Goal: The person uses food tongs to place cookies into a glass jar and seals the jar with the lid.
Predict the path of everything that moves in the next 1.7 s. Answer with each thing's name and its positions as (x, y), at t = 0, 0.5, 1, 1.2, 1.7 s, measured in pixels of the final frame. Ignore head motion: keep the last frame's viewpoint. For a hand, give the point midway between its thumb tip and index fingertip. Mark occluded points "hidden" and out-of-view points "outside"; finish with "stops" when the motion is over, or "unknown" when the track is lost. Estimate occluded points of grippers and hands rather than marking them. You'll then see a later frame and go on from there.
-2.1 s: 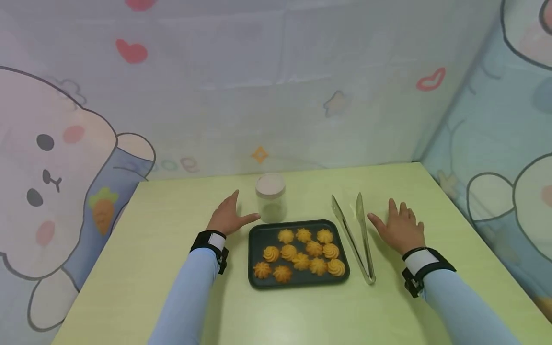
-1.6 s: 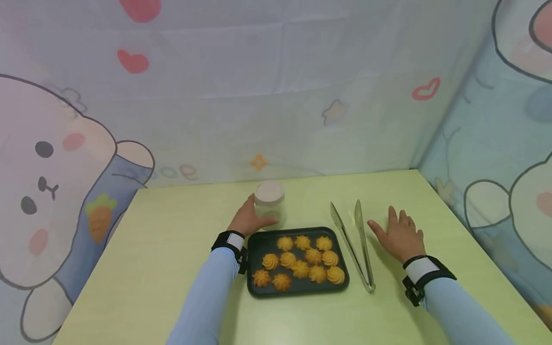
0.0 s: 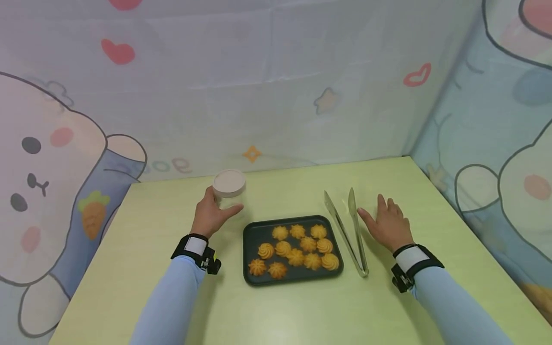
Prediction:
clear glass jar: (230, 196) (219, 210) (221, 222) (225, 223) (240, 226)
white round jar lid: (229, 182) (220, 194) (225, 209) (232, 210) (252, 216)
left hand: (241, 194) (232, 204) (234, 216) (239, 217) (251, 219)
right hand: (370, 200) (372, 200) (364, 196) (358, 195) (331, 197)

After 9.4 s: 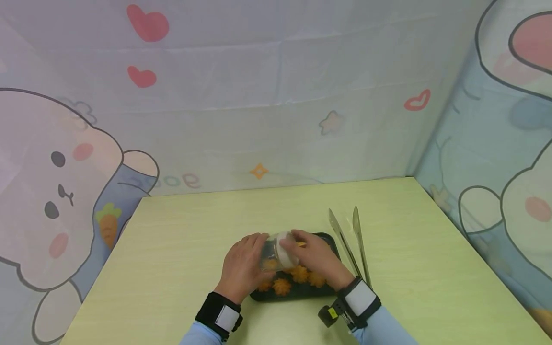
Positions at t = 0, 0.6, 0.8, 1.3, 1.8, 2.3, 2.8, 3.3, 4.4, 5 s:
clear glass jar: (272, 252) (272, 251) (272, 251) (272, 251) (272, 251) (272, 250) (271, 249) (270, 248) (234, 224) (215, 230)
white round jar lid: (287, 249) (287, 246) (287, 246) (287, 247) (288, 245) (296, 239) (340, 224) (385, 233) hidden (402, 252)
left hand: (280, 248) (280, 248) (280, 248) (279, 248) (280, 248) (279, 247) (276, 246) (275, 245) (245, 221) (227, 226)
right hand: (292, 230) (290, 234) (291, 230) (292, 232) (293, 232) (300, 229) (341, 218) (384, 226) (381, 234) (369, 235)

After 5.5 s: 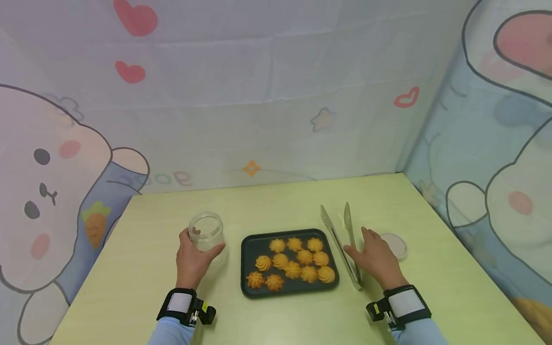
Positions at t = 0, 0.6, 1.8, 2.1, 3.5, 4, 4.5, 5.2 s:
metal food tongs: (345, 246) (345, 246) (343, 239) (345, 236) (322, 231) (306, 239) (300, 242) (297, 242)
right hand: (356, 233) (354, 234) (350, 245) (354, 241) (335, 243) (323, 245) (319, 250) (312, 251)

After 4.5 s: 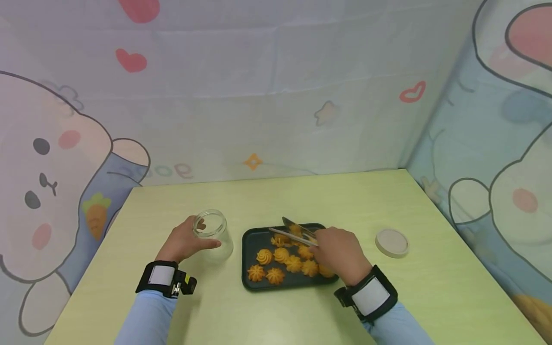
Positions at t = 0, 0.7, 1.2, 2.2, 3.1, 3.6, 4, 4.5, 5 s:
metal food tongs: (302, 237) (299, 237) (295, 238) (293, 237) (286, 221) (259, 211) (244, 216) (243, 217) (261, 211)
golden star-shaped cookie: (279, 241) (281, 241) (280, 242) (280, 242) (273, 211) (242, 203) (227, 208) (225, 251) (225, 251)
right hand: (320, 246) (314, 246) (311, 246) (309, 247) (306, 231) (282, 223) (270, 226) (268, 227) (282, 223)

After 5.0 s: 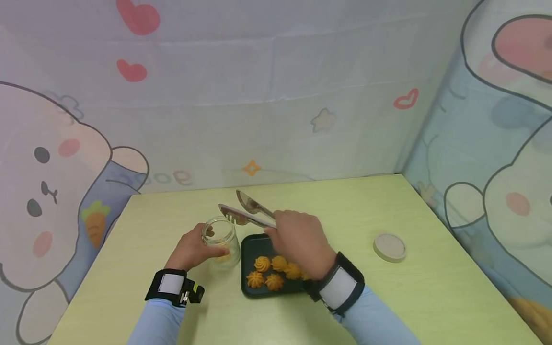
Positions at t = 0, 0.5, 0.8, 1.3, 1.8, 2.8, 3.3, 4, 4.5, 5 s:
metal food tongs: (259, 216) (281, 211) (293, 214) (310, 229) (313, 240) (308, 244) (308, 243) (306, 241) (303, 238) (301, 236)
right hand: (280, 228) (298, 223) (310, 227) (326, 240) (329, 250) (326, 254) (323, 254) (322, 252) (321, 250) (319, 248)

